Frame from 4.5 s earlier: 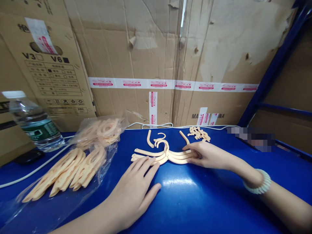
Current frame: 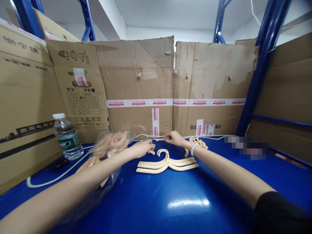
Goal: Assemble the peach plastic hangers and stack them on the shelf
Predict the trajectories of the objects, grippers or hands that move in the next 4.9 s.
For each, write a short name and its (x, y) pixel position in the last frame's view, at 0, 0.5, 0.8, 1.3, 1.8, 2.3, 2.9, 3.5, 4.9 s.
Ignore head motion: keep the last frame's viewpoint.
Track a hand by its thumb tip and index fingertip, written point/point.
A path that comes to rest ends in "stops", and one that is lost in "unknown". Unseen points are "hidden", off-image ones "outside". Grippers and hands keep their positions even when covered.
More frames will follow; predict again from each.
peach hanger hook: (161, 139) (169, 146) (169, 152) (171, 148) (173, 151) (171, 152) (172, 155) (174, 161) (158, 156)
curved peach hanger arm: (156, 151) (161, 153) (158, 161) (149, 164) (148, 165) (149, 173) (151, 178) (151, 171) (150, 164)
curved peach hanger arm: (187, 152) (187, 152) (187, 152) (187, 152) (187, 152) (187, 152) (187, 152) (187, 152) (180, 141)
right hand: (162, 139)/(162, 138) (174, 146)/(174, 145) (169, 162)/(173, 155) (171, 166)/(176, 153) (169, 170)/(171, 167) (167, 170)/(168, 170) (168, 173)/(171, 173) (166, 175)/(170, 175) (188, 136)/(187, 136)

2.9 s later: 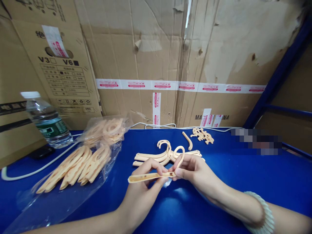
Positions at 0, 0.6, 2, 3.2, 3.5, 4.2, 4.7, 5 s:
peach hanger hook: (180, 153) (182, 160) (160, 152) (159, 160) (159, 160) (162, 162) (163, 159) (160, 157)
curved peach hanger arm: (150, 177) (150, 169) (149, 159) (151, 159) (152, 159) (153, 160) (153, 159) (151, 156)
curved peach hanger arm: (189, 140) (189, 140) (188, 133) (182, 157) (182, 157) (185, 157) (183, 154) (184, 152)
left hand: (167, 173)/(163, 179) (170, 174)/(162, 174) (170, 171)/(159, 165) (171, 175)/(164, 167) stops
right hand: (171, 172)/(174, 171) (169, 174)/(174, 174) (197, 128)/(195, 127) (172, 179)/(172, 171) (172, 178)/(172, 171) (173, 178)/(171, 170) (172, 176)/(171, 170) (174, 172)/(172, 166)

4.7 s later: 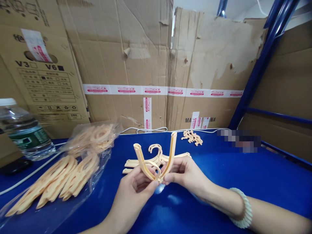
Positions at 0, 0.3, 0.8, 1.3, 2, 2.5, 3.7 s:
peach plastic hanger: (160, 166) (160, 166) (160, 166) (160, 166) (160, 166) (160, 166) (157, 148)
peach plastic hanger: (160, 162) (160, 162) (160, 162) (160, 162) (160, 162) (160, 162) (157, 145)
peach plastic hanger: (161, 157) (161, 157) (161, 157) (161, 157) (161, 157) (161, 157) (157, 143)
peach hanger hook: (152, 164) (150, 162) (150, 166) (151, 163) (148, 143) (161, 145) (155, 135)
curved peach hanger arm: (143, 165) (140, 162) (141, 164) (141, 164) (129, 156) (141, 162) (143, 143)
curved peach hanger arm: (171, 158) (172, 156) (172, 157) (172, 159) (176, 158) (177, 157) (169, 143)
left hand: (162, 180)/(157, 174) (161, 177)/(156, 172) (162, 178)/(159, 170) (162, 179)/(159, 170) (151, 165)/(146, 162) (137, 165)/(134, 164) (131, 162)/(140, 154)
right hand: (160, 181)/(160, 175) (162, 177)/(161, 171) (162, 180)/(161, 173) (161, 185)/(161, 176) (170, 165)/(174, 160) (190, 161)/(191, 161) (179, 147)/(172, 147)

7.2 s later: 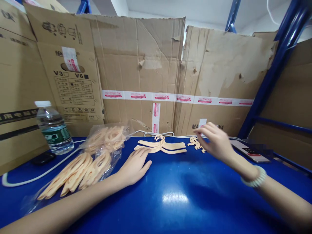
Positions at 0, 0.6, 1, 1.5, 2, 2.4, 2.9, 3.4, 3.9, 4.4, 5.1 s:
peach plastic hanger: (161, 150) (160, 150) (160, 151) (162, 154) (159, 148) (159, 151) (159, 153) (160, 154) (160, 152) (159, 149) (159, 156)
small peach hanger end piece: hidden hidden (191, 139) (188, 148) (197, 145) (195, 148) (191, 150) (192, 152) (192, 152) (196, 149) (199, 154)
left hand: (150, 161)/(152, 151) (148, 160)/(152, 152) (145, 159)/(151, 153) (147, 159)/(152, 161) (147, 157)/(154, 156) (146, 157)/(152, 158) (146, 158)/(153, 157) (146, 158)/(153, 158) (147, 159)/(153, 158) (147, 159)/(154, 159) (143, 160)/(149, 162)
right hand: (194, 137)/(192, 133) (188, 142)/(188, 145) (195, 137)/(192, 138) (192, 147)/(189, 148) (189, 152)/(191, 152) (188, 151)/(190, 154) (186, 157)/(191, 157) (186, 159)/(190, 159) (186, 159)/(191, 158) (186, 157)/(191, 157) (201, 152)/(199, 149)

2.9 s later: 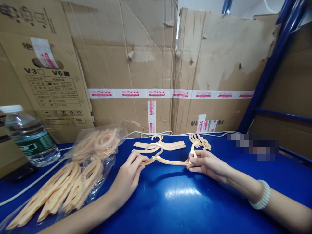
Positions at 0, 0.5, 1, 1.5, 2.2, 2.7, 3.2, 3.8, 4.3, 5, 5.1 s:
peach plastic hanger: (157, 157) (159, 158) (159, 158) (157, 153) (157, 158) (160, 162) (160, 162) (161, 161) (162, 165) (161, 168) (161, 168)
small peach hanger end piece: (192, 151) (193, 153) (194, 153) (197, 149) (201, 154) (202, 164) (200, 162) (204, 160) (200, 160) (203, 162) (203, 162)
left hand: (142, 164)/(150, 162) (142, 164)/(150, 163) (143, 164)/(151, 163) (143, 165)/(151, 164) (139, 166)/(146, 169) (139, 170)/(142, 175) (137, 172)/(140, 176) (143, 173)/(148, 172) (140, 181)/(143, 180) (150, 193)/(161, 192) (151, 194)/(161, 196)
right hand: (187, 160)/(192, 159) (187, 161)/(192, 161) (188, 161)/(193, 159) (187, 159)/(193, 158) (204, 152)/(201, 149) (201, 163)/(202, 165) (200, 160)/(200, 163) (202, 148)/(197, 148) (194, 165)/(193, 164) (195, 149)/(194, 151) (195, 148)/(192, 151)

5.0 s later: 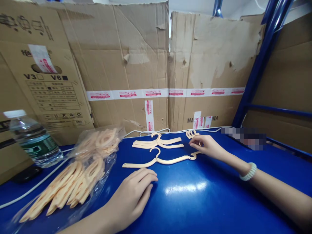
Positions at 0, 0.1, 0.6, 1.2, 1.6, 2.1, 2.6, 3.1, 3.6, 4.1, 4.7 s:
peach plastic hanger: (158, 144) (158, 144) (158, 144) (159, 142) (164, 139) (156, 158) (158, 159) (156, 159) (155, 159) (155, 160) (156, 162)
small peach hanger end piece: hidden hidden hidden hidden hidden hidden hidden (201, 132) (200, 134) (194, 143) (191, 146)
left hand: (150, 184)/(160, 183) (150, 185)/(160, 187) (150, 186)/(159, 187) (148, 185)/(158, 185) (141, 168)/(145, 154) (146, 173)/(154, 165) (145, 174)/(154, 166) (144, 174)/(153, 167) (143, 170)/(151, 166) stops
right hand: (191, 144)/(190, 147) (190, 143)/(188, 146) (183, 145)/(179, 145) (183, 144)/(184, 144) (189, 150)/(195, 150) (190, 146)/(189, 146) (192, 142)/(189, 144) (204, 125)/(201, 126) (187, 145)/(188, 141) (188, 151)/(189, 152) (187, 157)/(191, 156)

